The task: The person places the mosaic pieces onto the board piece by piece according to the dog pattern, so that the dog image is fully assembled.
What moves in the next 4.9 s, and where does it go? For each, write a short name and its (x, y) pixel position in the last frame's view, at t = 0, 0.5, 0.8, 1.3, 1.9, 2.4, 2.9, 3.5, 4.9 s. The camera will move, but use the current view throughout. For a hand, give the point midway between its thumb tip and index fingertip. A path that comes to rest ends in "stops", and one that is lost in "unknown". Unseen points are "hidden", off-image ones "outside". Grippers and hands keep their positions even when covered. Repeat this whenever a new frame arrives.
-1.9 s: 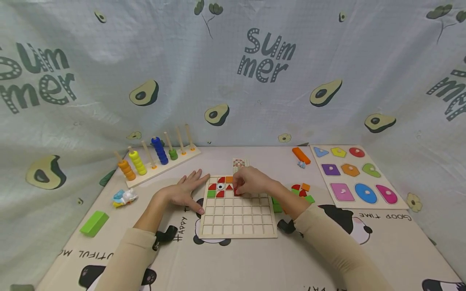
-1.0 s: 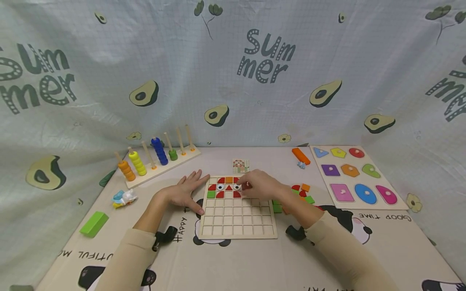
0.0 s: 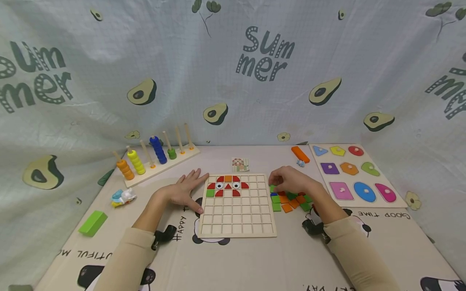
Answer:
green square tile: (277, 187) (277, 188) (269, 181) (245, 192) stops
red quarter-circle tile: (296, 186) (296, 186) (296, 186) (296, 186) (296, 186) (296, 186) (295, 185) (293, 178) (209, 200)
right hand: (269, 189) (273, 188) (264, 180) (240, 190) (241, 196) (264, 179) (289, 182) (285, 177) (205, 202)

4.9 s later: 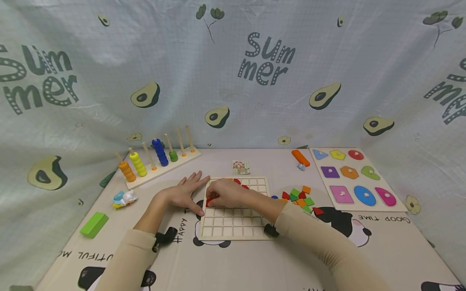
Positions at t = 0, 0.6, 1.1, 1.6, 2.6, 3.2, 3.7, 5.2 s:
red quarter-circle tile: (285, 196) (285, 196) (285, 196) (285, 195) (246, 187) (219, 201) stops
right hand: (206, 204) (214, 195) (269, 181) (282, 196) (244, 185) (214, 202) (215, 206) (297, 186)

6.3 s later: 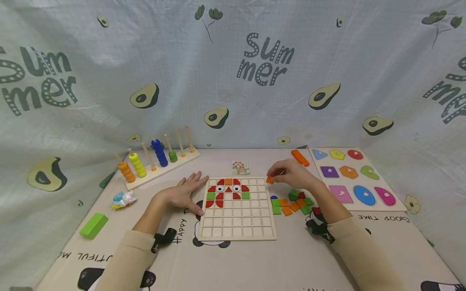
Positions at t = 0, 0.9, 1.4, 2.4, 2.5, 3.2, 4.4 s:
orange square tile: (271, 179) (227, 202) stops
red quarter-circle tile: (301, 196) (301, 196) (301, 196) (301, 195) (301, 195) (297, 185) (236, 204)
right hand: (267, 178) (222, 201) (223, 203) (296, 194) (297, 194) (293, 186) (230, 205)

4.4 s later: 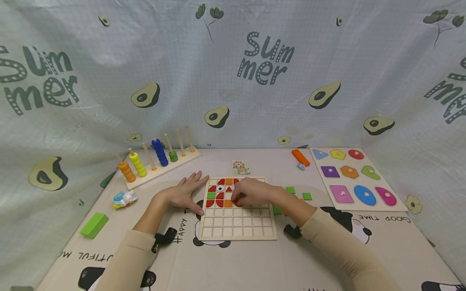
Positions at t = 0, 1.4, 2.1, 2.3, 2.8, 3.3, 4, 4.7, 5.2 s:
red quarter-circle tile: hidden hidden hidden hidden hidden (317, 211) (293, 189) (245, 199) (246, 200)
right hand: (231, 203) (233, 202) (234, 203) (233, 204) (258, 192) (312, 211) (288, 193) (243, 200) (243, 203)

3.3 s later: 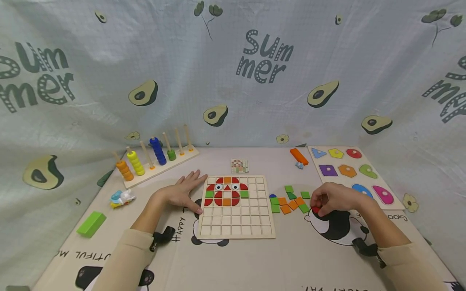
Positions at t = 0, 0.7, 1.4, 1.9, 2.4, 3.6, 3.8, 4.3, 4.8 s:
red quarter-circle tile: (315, 209) (292, 188) (244, 198) (245, 199) stops
green square tile: (288, 188) (288, 188) (288, 188) (288, 188) (288, 188) (288, 188) (289, 188) (269, 179) (227, 204)
right hand: (310, 209) (286, 192) (241, 199) (241, 202) (241, 204) (283, 189) (284, 190) (264, 179) (223, 202)

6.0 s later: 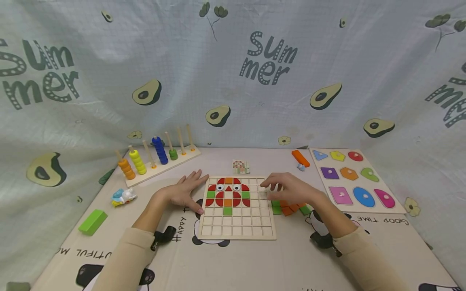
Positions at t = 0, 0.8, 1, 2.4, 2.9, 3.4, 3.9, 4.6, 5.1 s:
orange square tile: (294, 208) (294, 206) (294, 206) (237, 210) stops
orange square tile: (283, 203) (283, 203) (283, 203) hidden hidden hidden (283, 202) (274, 189) (248, 202)
right hand: (261, 193) (288, 206) (288, 207) (231, 211) (231, 211) (255, 196) (277, 202) (268, 188) (243, 202)

